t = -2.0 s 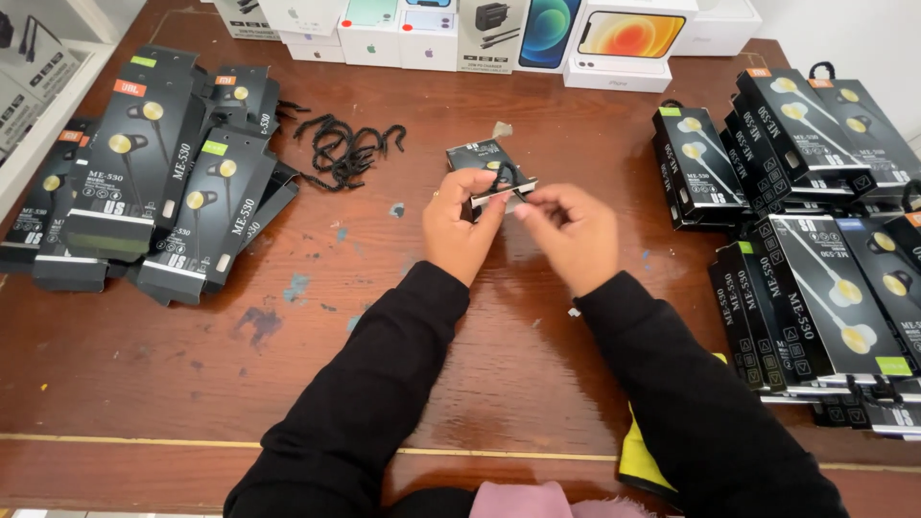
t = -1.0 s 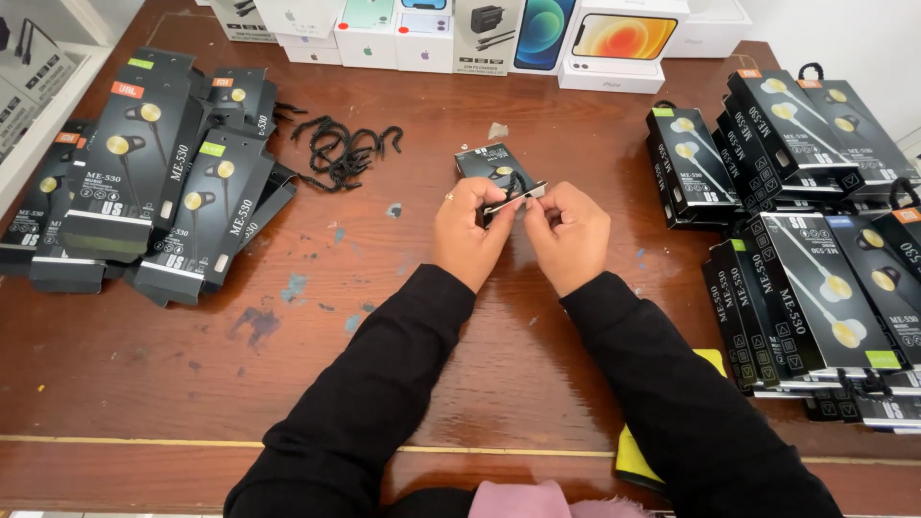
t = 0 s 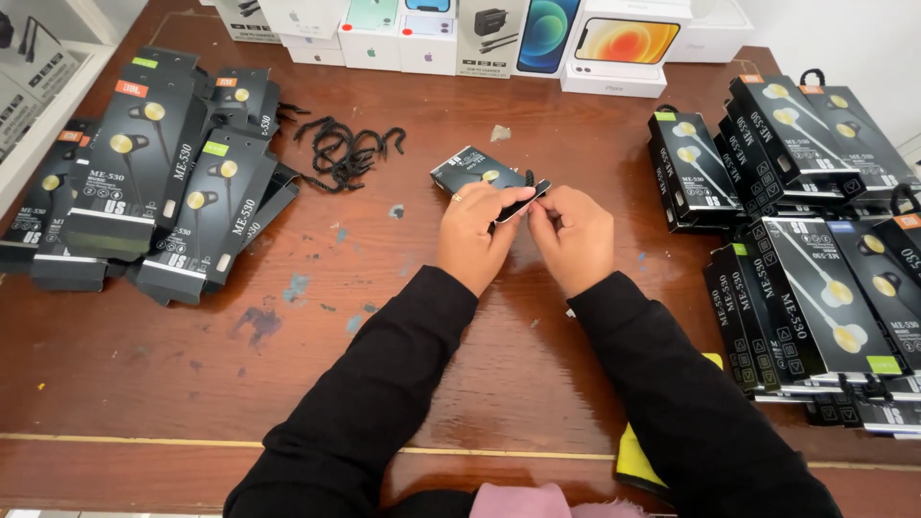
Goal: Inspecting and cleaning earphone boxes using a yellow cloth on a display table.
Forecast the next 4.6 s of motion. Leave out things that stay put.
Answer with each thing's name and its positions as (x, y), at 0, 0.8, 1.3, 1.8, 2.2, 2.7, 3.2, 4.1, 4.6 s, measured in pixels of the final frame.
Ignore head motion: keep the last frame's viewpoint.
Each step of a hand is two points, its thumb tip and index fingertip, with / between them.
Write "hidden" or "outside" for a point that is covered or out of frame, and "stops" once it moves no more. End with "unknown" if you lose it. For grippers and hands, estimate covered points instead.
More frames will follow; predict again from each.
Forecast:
black JBL earphone box: (486, 181) (484, 177) (489, 175) (516, 200) (514, 203) (522, 194) (516, 189) (488, 197) (475, 193)
short black cord handle: (528, 180) hidden hidden hidden (369, 154) (371, 150) hidden hidden hidden
left hand: (523, 207)/(533, 193) (527, 207)/(534, 183) (487, 182)/(498, 161) (426, 170)/(474, 157) (384, 162)/(367, 125) (389, 168)/(338, 121) (519, 219)/(518, 206) (507, 252)/(536, 170) (518, 228)/(525, 165)
right hand: (533, 201)/(536, 212) (531, 196)/(538, 201) (497, 233)/(534, 170) (511, 231)/(544, 149) (495, 244)/(538, 151) (500, 240)/(548, 166) (503, 239)/(548, 156) (511, 240)/(543, 155) (516, 230)/(536, 184)

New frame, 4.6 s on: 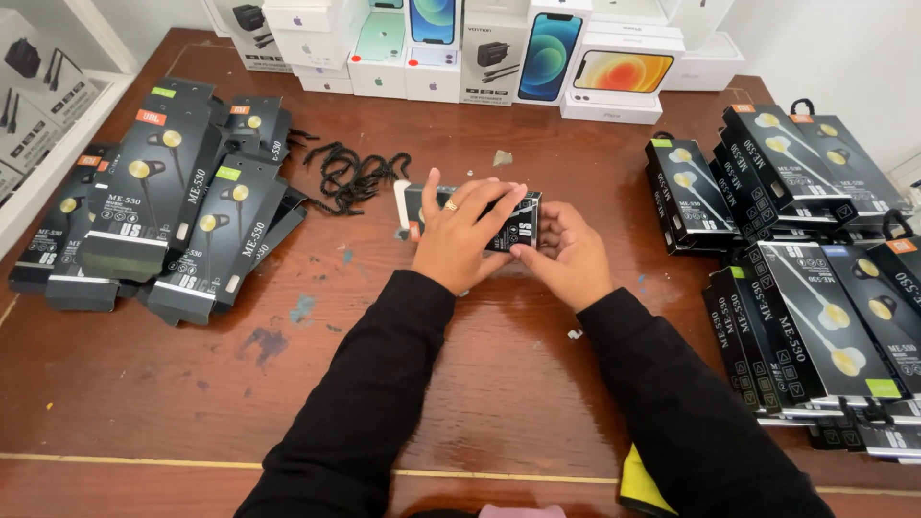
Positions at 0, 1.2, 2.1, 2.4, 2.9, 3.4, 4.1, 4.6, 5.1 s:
black JBL earphone box: (475, 216) (487, 220) (491, 172) (500, 169) (506, 165) (516, 182) (518, 247) (516, 263) (514, 266)
left hand: (517, 250)/(523, 190) (513, 260)/(533, 207) (527, 234)/(455, 176) (510, 242)/(469, 170) (496, 239)/(500, 180) (494, 224)/(469, 175) (512, 248)/(500, 259) (507, 264)/(490, 271) (518, 274)/(490, 282)
right hand: (515, 252)/(534, 207) (560, 241)/(549, 225) (541, 236)/(541, 205) (546, 233)/(545, 184) (555, 228)/(545, 193) (542, 222)/(549, 196) (584, 194)/(576, 186) (571, 198)/(588, 232) (556, 211)/(541, 201)

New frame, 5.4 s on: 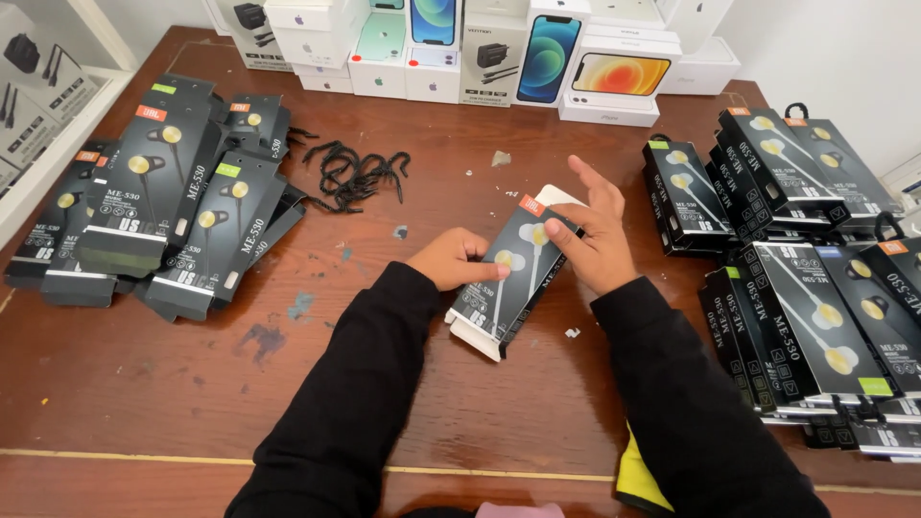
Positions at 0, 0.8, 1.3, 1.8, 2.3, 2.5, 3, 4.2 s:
black JBL earphone box: (512, 269) (517, 211) (517, 203) (520, 204) (530, 205) (542, 245) (500, 218) (531, 273)
left hand: (516, 277)/(486, 281) (506, 227)/(508, 199) (484, 209)/(493, 197) (484, 209)/(497, 199) (508, 223)/(503, 225) (526, 245)/(520, 252) (478, 200)/(474, 231) (524, 342)/(541, 333)
right hand: (546, 219)/(541, 216) (565, 210)/(563, 203) (544, 227)/(545, 224) (540, 247)/(551, 225) (582, 197)/(583, 177) (574, 200)/(571, 209) (510, 260)/(516, 256) (545, 307)/(534, 255)

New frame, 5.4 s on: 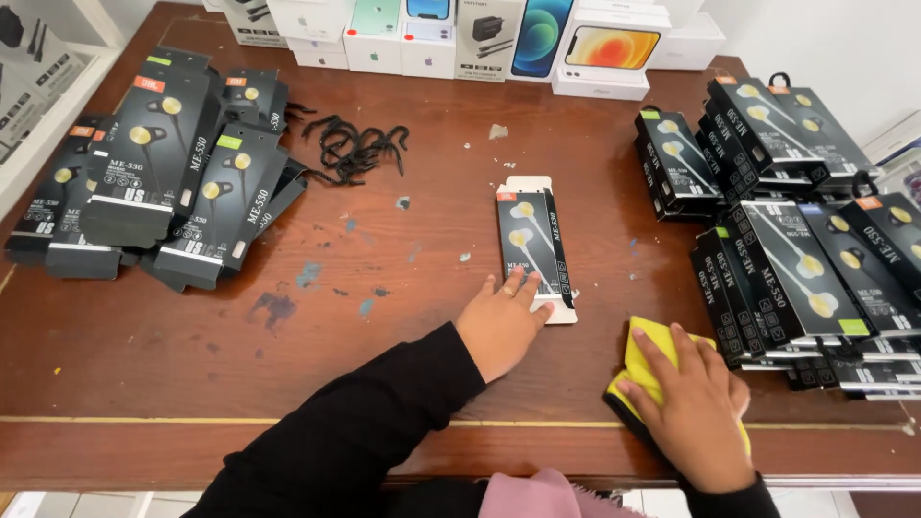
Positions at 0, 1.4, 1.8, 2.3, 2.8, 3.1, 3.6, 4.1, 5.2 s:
black JBL earphone box: (534, 248) (554, 268) (558, 275) (555, 273) (548, 267) (555, 268) (558, 268) (573, 237) (547, 250)
yellow cleaning cloth: (671, 386) (582, 230) (576, 272) (567, 277) (565, 225) (569, 273) (666, 373) (689, 381) (689, 381)
left hand: (521, 324)/(549, 305) (548, 365)/(571, 339) (550, 361)/(570, 335) (551, 364)/(571, 335) (543, 351)/(564, 329) (544, 352)/(562, 337) (562, 350)/(563, 331) (538, 279)/(537, 281) (535, 306)/(542, 286)
right hand: (620, 388)/(636, 335) (555, 218)/(539, 194) (555, 268)/(535, 241) (550, 273)/(529, 251) (543, 209)/(533, 190) (544, 268)/(537, 247) (638, 366)/(634, 328) (584, 342)/(586, 301) (559, 288)/(572, 259)

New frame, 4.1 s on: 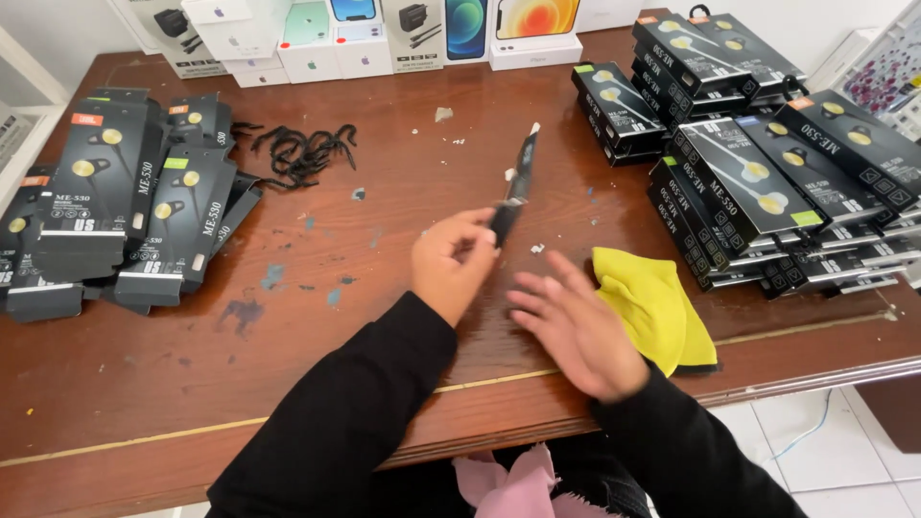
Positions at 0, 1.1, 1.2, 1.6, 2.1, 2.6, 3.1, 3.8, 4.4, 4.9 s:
black JBL earphone box: (517, 187) (503, 213) (502, 214) (504, 216) (503, 214) (502, 215) (503, 221) (503, 215) stops
yellow cleaning cloth: (655, 309) (655, 309) (655, 309) (638, 293) (562, 259) (516, 230) (496, 172) (515, 225) (632, 279) (654, 271)
left hand: (492, 236)/(492, 238) (498, 266)/(502, 246) (498, 266)/(504, 250) (515, 278)/(514, 272) (514, 296)/(511, 290) (508, 312)/(521, 282) (504, 325)/(521, 285) (516, 307)/(515, 284) (518, 287)/(510, 284) (479, 250)/(454, 206)
right hand: (547, 287)/(547, 251) (525, 250)/(533, 220) (524, 255)/(532, 224) (603, 309)/(617, 259) (564, 277)/(536, 251) (509, 236)/(485, 226) (492, 162)/(468, 156) (511, 236)/(486, 223) (619, 292)/(611, 268) (506, 253)/(524, 204)

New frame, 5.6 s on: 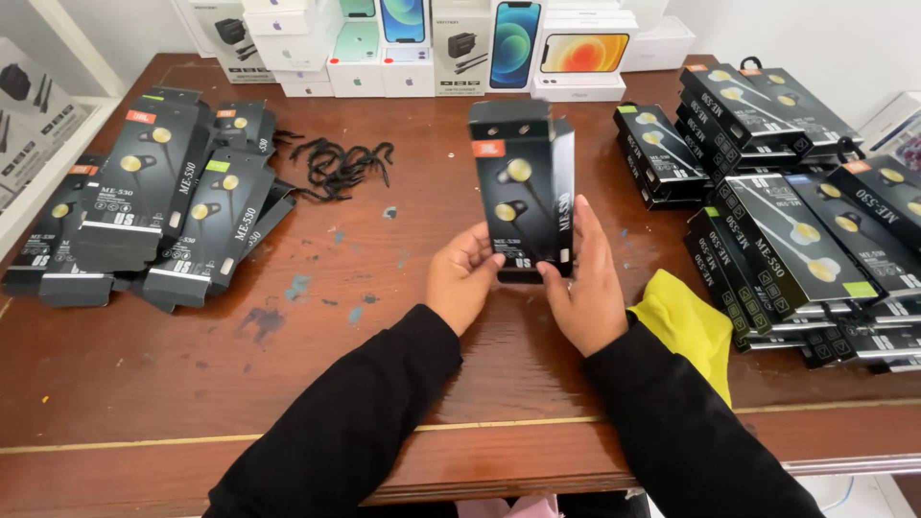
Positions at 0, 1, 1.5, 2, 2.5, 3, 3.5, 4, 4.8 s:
black JBL earphone box: (522, 194) (559, 177) (564, 185) (535, 180) (540, 186) (544, 184) (544, 189) (553, 210) (256, 176)
left hand: (504, 254)/(509, 214) (528, 282)/(543, 241) (514, 269)/(528, 231) (504, 249)/(514, 220) (511, 249)/(516, 219) (518, 254)/(517, 222) (514, 253)/(514, 224) (512, 260)/(513, 221) (209, 242)/(187, 172)
right hand: (542, 263)/(583, 202) (566, 242)/(553, 221) (550, 244)/(549, 223) (535, 266)/(555, 217) (554, 255)/(567, 225) (559, 253)/(575, 224) (554, 256)/(564, 232) (546, 263)/(573, 228) (279, 229)/(332, 136)

